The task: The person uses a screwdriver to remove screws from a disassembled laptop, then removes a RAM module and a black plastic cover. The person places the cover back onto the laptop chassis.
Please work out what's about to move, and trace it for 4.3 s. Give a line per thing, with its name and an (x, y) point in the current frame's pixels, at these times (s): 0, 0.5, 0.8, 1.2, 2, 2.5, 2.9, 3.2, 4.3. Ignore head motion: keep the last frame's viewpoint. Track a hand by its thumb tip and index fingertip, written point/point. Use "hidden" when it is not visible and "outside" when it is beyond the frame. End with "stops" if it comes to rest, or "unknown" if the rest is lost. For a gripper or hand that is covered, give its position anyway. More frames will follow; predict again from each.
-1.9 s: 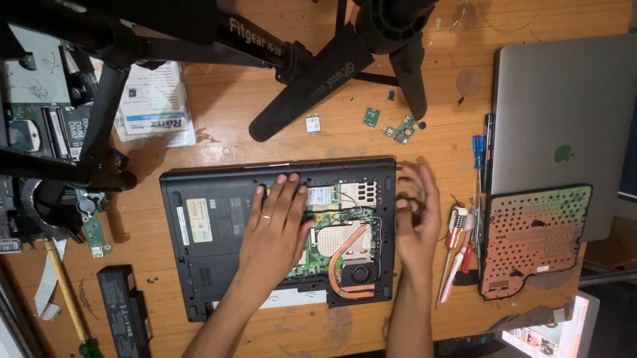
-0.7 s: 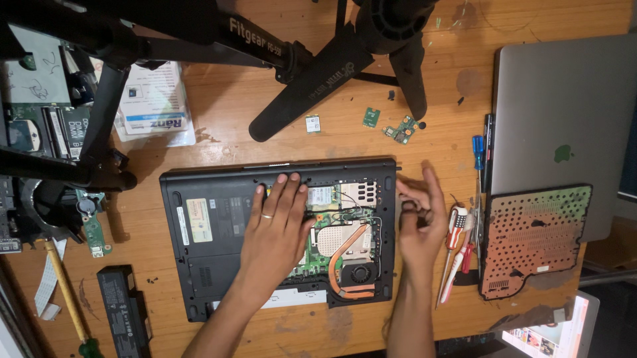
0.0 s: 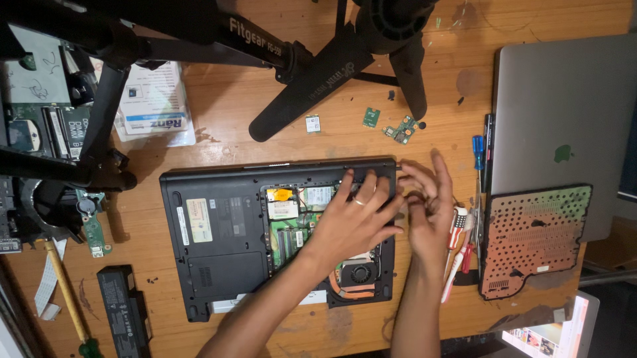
black laptop with open underside: (279, 239) (278, 239) (268, 246) stops
small black plastic slot card: hidden hidden hidden hidden hidden (417, 181) (428, 191) (412, 175) (402, 181)
left hand: (400, 233)/(397, 193) (396, 229)/(398, 195) (384, 227)/(383, 192) (382, 224)/(361, 164) (360, 207)/(367, 154) (361, 180)/(384, 157) (362, 180)/(378, 163) (358, 180)/(381, 165) (355, 175)/(372, 148)
right hand: (413, 200)/(437, 153) (410, 198)/(430, 148) (393, 202)/(408, 151) (392, 200)/(410, 153) (384, 189)/(392, 165) (434, 181)/(443, 167) (443, 182)/(449, 171) (438, 186)/(446, 177) (425, 184)/(430, 174)

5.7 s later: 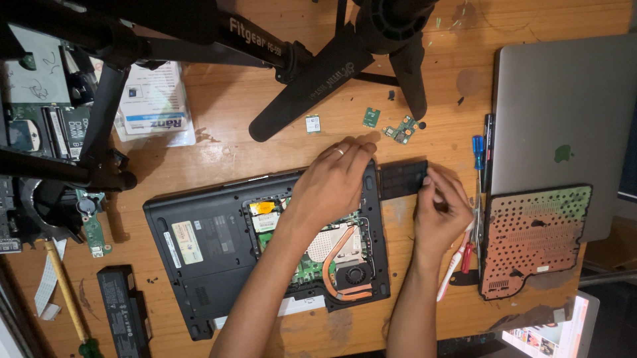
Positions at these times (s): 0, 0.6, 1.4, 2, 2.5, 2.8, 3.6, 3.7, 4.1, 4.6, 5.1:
black vented laptop cover with copper lining: (535, 241) (535, 241) (535, 241) (535, 241) (535, 241) (535, 241) (535, 241) (535, 241) (538, 237) (591, 291) (342, 333)
left hand: (354, 174)/(367, 146) (357, 173)/(368, 144) (355, 174)/(370, 145) (207, 301)/(167, 292) (196, 289)/(166, 256) (194, 273)/(172, 244) (196, 271)/(167, 242) (198, 270)/(169, 242) (252, 306)/(231, 284) (242, 326)/(226, 309) (229, 330)/(213, 297)
right hand: (426, 179)/(429, 168) (390, 197)/(395, 175) (407, 197)/(418, 171) (389, 191)/(393, 175) (394, 200)/(396, 189) (410, 207)/(408, 201) (470, 270)/(480, 265) (511, 322)/(530, 311) (466, 274)/(528, 270) (497, 307)/(564, 310) outside/(329, 310)

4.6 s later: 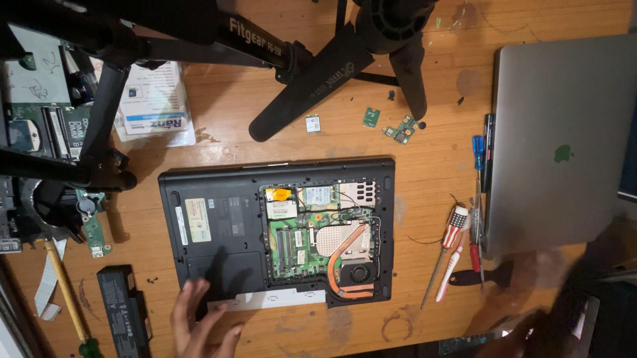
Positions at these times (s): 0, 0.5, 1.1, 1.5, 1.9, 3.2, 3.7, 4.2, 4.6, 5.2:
black vented laptop cover with copper lining: (587, 288) (340, 331) (291, 278) (344, 259) (329, 254) (328, 245) stops
left hand: (241, 323)/(225, 307) (228, 327)/(212, 295) (229, 313)/(205, 287) (277, 273)/(261, 246) (266, 266)/(256, 238) (284, 292)/(263, 238) (279, 294)/(259, 240) (277, 297)/(260, 241) (279, 299)/(262, 241) (274, 295)/(260, 239)
right hand: (495, 305)/(561, 307) outside/(327, 308) (370, 315)/(381, 271) (377, 308)/(405, 253) (369, 267)/(392, 238) (368, 253)/(387, 219) (369, 248)/(393, 215) (375, 247)/(384, 221) (370, 254)/(380, 224) (367, 263)/(384, 230)

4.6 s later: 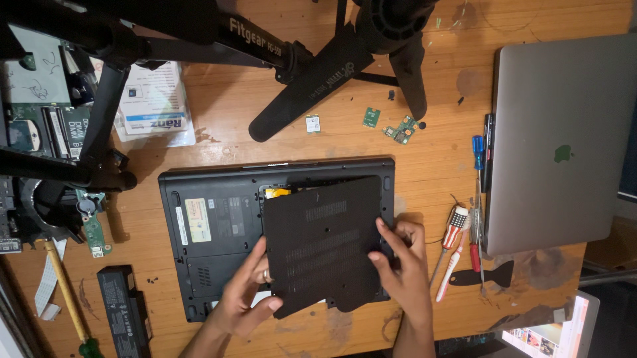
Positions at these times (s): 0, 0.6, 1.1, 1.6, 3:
right hand: (369, 253)/(379, 223) (366, 263)/(383, 230) (364, 270)/(384, 231) (371, 265)/(385, 229) (374, 259)/(382, 229)

